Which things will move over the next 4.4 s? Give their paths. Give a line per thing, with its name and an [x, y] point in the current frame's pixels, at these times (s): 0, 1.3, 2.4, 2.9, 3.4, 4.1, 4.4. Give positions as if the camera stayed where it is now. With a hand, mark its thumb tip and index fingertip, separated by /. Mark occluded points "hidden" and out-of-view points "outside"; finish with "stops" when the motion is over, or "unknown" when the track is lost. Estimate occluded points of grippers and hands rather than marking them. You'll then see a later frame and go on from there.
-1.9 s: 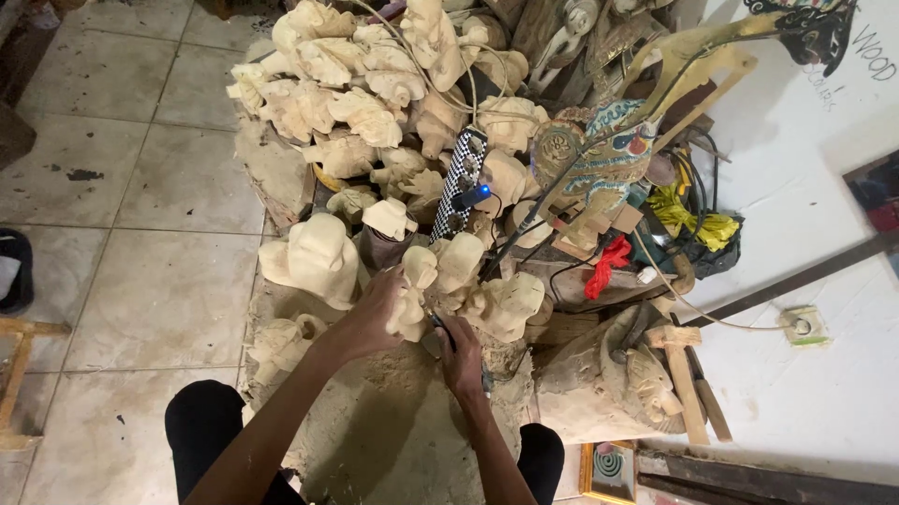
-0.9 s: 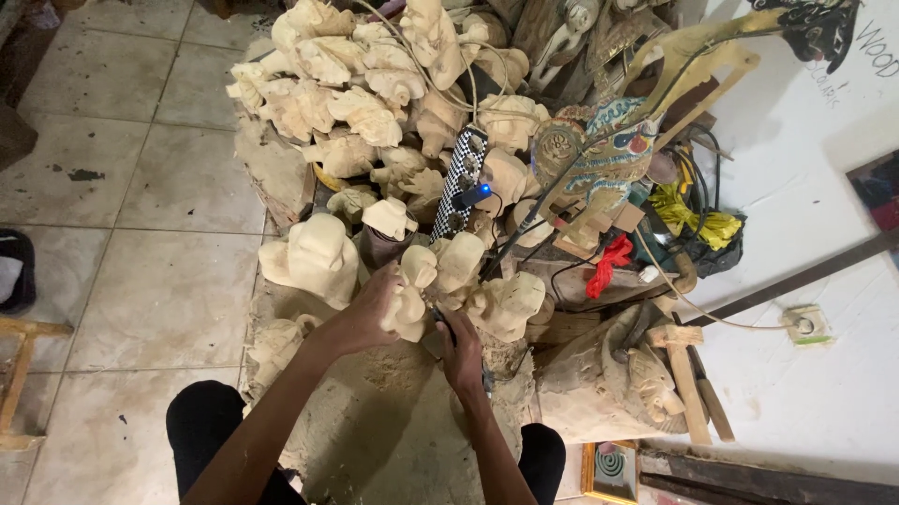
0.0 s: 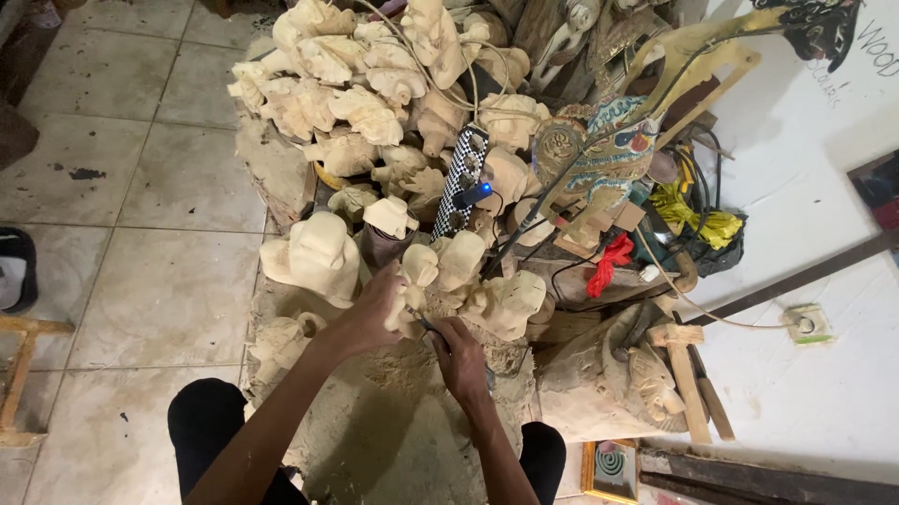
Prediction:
black-handled carving knife: [433, 330] [436, 322] [435, 321] [440, 313] [433, 316] [438, 322] [439, 321]
right hand: [430, 330]/[427, 324] [434, 324]/[430, 317] [436, 324]/[430, 317] [438, 310]/[434, 300] [433, 320]/[430, 313] [439, 322]/[434, 313] [441, 323]/[436, 309]

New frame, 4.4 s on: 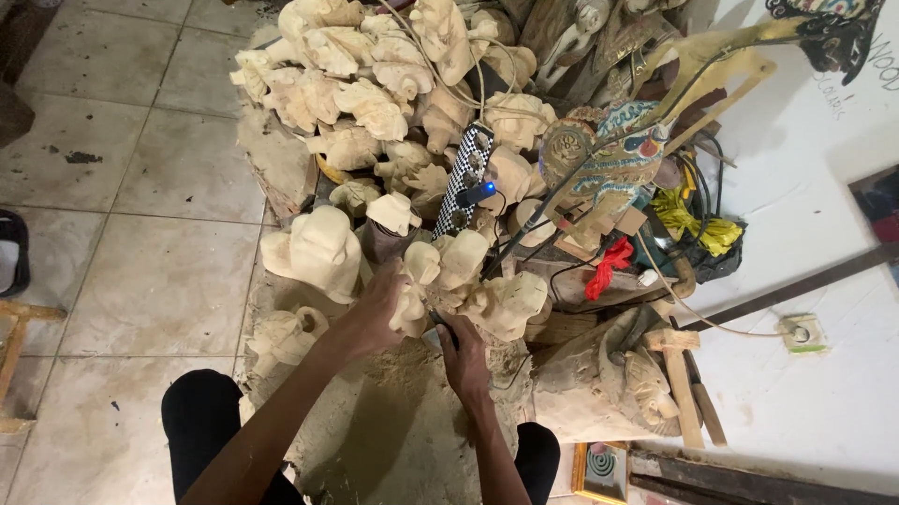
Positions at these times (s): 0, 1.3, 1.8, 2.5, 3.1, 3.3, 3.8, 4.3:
left hand: [403, 337]/[410, 288] [429, 351]/[426, 285] [427, 348]/[425, 289] stops
right hand: [442, 323]/[437, 309] [440, 321]/[435, 319] [438, 321]/[430, 315] stops

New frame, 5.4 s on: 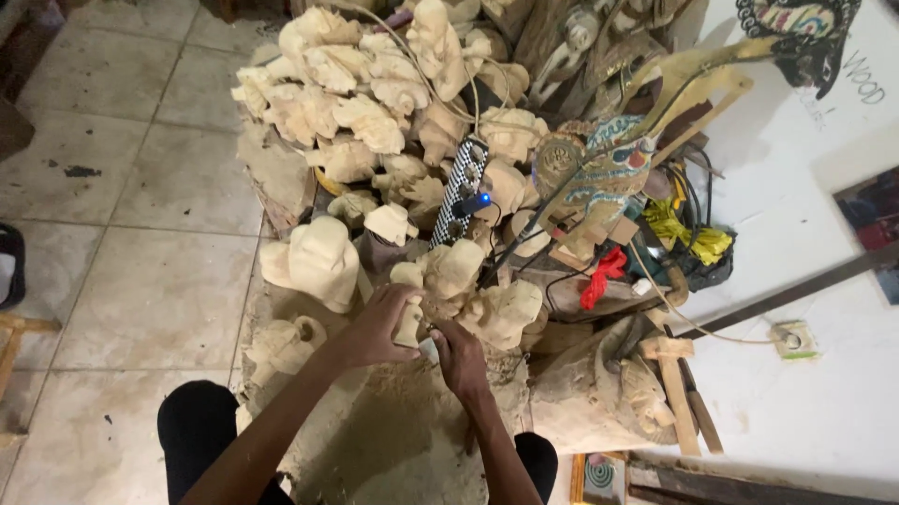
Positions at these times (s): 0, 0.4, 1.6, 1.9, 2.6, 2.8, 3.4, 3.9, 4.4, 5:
black-handled carving knife: [433, 330] [439, 327] [438, 321] [439, 324] [439, 314] [438, 313] [439, 314] [435, 318] [449, 314] [445, 310]
left hand: [420, 357]/[423, 293] [414, 358]/[413, 280] [426, 344]/[425, 286] stops
right hand: [427, 325]/[423, 327] [439, 327]/[437, 324] [436, 316]/[438, 328] [438, 319]/[435, 328] [433, 305]/[431, 312] [439, 314]/[437, 319] [434, 305]/[436, 327] [435, 313]/[439, 335] [448, 330]/[440, 310] [440, 316]/[441, 310]

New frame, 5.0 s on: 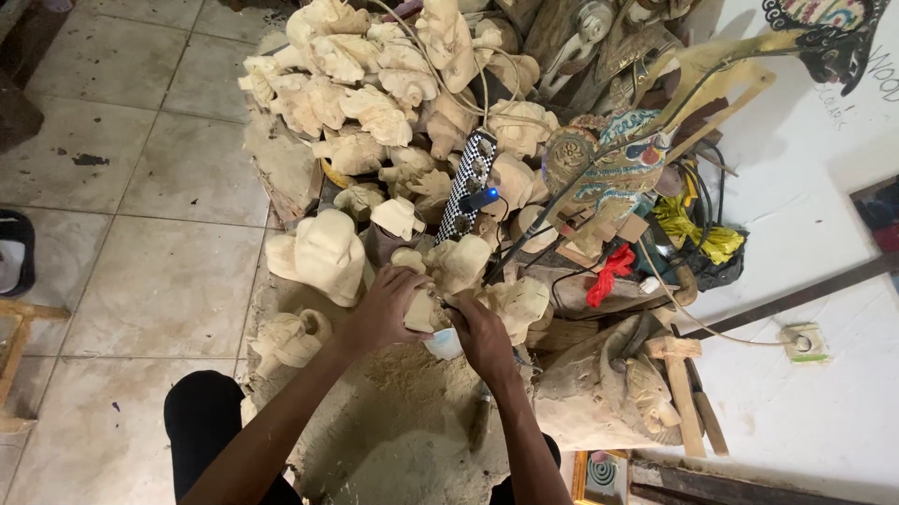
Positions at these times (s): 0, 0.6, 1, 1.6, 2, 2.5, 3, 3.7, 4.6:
black-handled carving knife: [449, 307] [447, 310] [448, 313] [443, 321] [439, 327] [445, 314] [447, 323] [454, 317] [458, 321]
left hand: [437, 340]/[432, 281] [433, 340]/[430, 281] [435, 342]/[431, 282] [434, 341]/[433, 282] [434, 340]/[430, 281] [426, 342]/[430, 280] [415, 341]/[414, 281] [416, 346]/[413, 271] [422, 347]/[428, 280]
right hand: [444, 313]/[446, 307] [441, 311]/[442, 308] [445, 317]/[447, 318] [441, 323]/[444, 326] [439, 331]/[440, 331] [442, 319]/[442, 316] [439, 326]/[441, 324] [447, 319]/[448, 313] [451, 321]/[451, 316]

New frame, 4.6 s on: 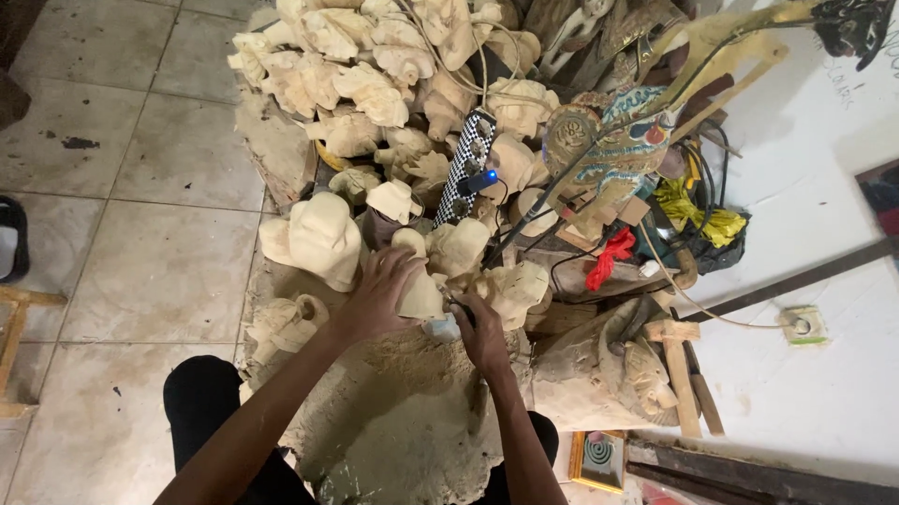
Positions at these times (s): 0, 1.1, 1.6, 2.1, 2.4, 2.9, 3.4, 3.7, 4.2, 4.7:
pale carved wooden puppet head: [417, 285] [421, 283] [424, 285] [423, 308] [422, 289] [423, 280] [426, 272] stops
black-handled carving knife: [458, 304] [456, 311] [469, 319] [486, 304] [482, 287] [481, 280] [476, 280] [446, 281] [445, 277] [465, 270]
left hand: [421, 331]/[427, 263] [426, 326]/[429, 261] [433, 321]/[428, 256] [440, 295]/[426, 252] [421, 311]/[403, 236] [419, 311]/[405, 244] [428, 295]/[412, 236] [430, 284]/[419, 231] [426, 285]/[413, 233] [427, 293]/[415, 237]
right hand: [451, 305]/[451, 300] [452, 311]/[451, 312] [464, 315]/[464, 308] [457, 296]/[464, 298] [462, 279]/[464, 286] [462, 273]/[464, 283] [473, 286]/[476, 281] [444, 290]/[447, 286] [448, 280]/[453, 288] [466, 273]/[467, 275]

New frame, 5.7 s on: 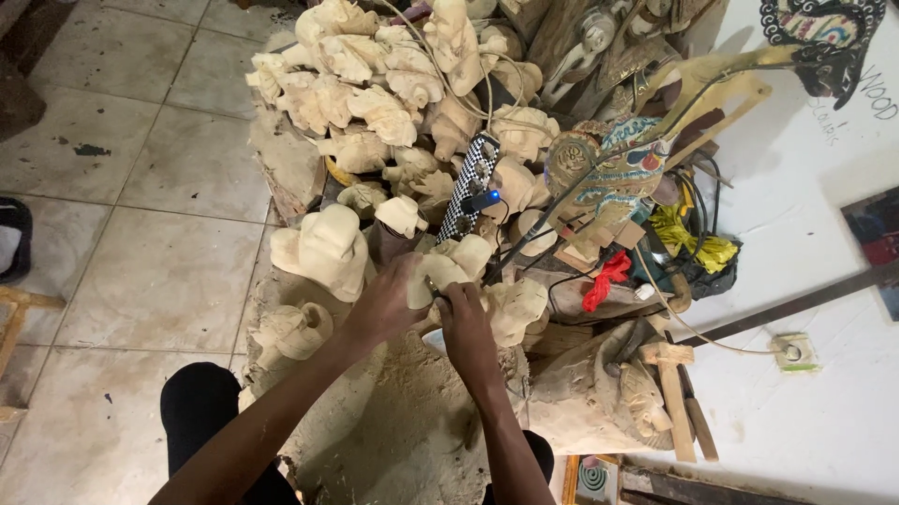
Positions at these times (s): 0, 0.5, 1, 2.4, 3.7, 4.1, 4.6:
black-handled carving knife: [437, 293] [457, 287] [438, 290] [448, 285] [457, 281] stops
right hand: [435, 297]/[439, 300] [460, 290]/[460, 294] [437, 296]/[440, 301] [447, 295]/[451, 296] [459, 286]/[460, 288] stops

